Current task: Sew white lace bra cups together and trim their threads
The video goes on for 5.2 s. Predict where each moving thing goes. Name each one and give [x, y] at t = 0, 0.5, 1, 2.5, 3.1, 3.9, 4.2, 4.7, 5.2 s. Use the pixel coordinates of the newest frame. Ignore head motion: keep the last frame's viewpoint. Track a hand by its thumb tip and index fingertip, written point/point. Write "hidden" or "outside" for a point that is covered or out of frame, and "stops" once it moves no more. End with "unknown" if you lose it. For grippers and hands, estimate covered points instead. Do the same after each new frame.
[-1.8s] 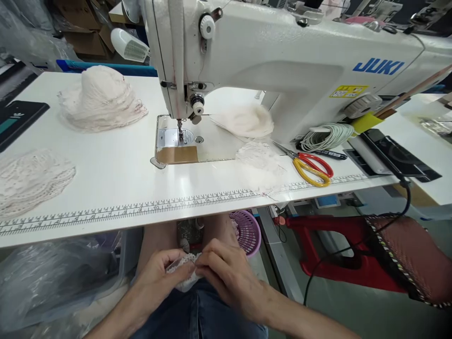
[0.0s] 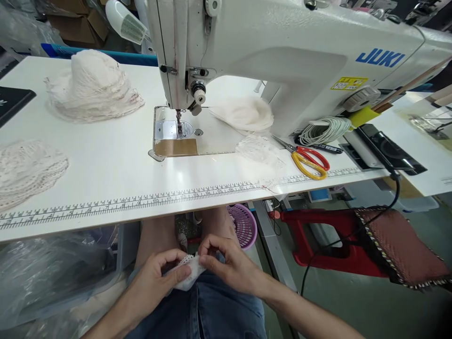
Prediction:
white lace bra cup: [189, 270] [185, 267] [188, 276] [177, 278] [175, 273] [174, 273] [177, 269] [180, 276] [176, 277]
left hand: [195, 263]/[194, 273] [199, 272]/[194, 273] [198, 267]/[194, 284] [155, 278]/[163, 284] [171, 292]/[174, 284] [179, 274]/[172, 286] [182, 272]/[178, 279] [180, 273]/[172, 285] [179, 278]/[174, 284]
right hand: [200, 257]/[202, 262] [197, 259]/[201, 264] [192, 269]/[197, 271] [201, 257]/[205, 256] [190, 260]/[196, 260] [180, 262]/[186, 266] [181, 260]/[187, 264] [187, 253]/[184, 270] [177, 270]/[189, 274]

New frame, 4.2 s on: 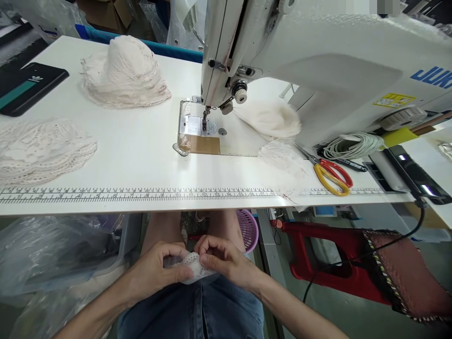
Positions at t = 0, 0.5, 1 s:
right hand: [201, 258]/[203, 263] [208, 253]/[199, 268] [196, 268]/[204, 272]

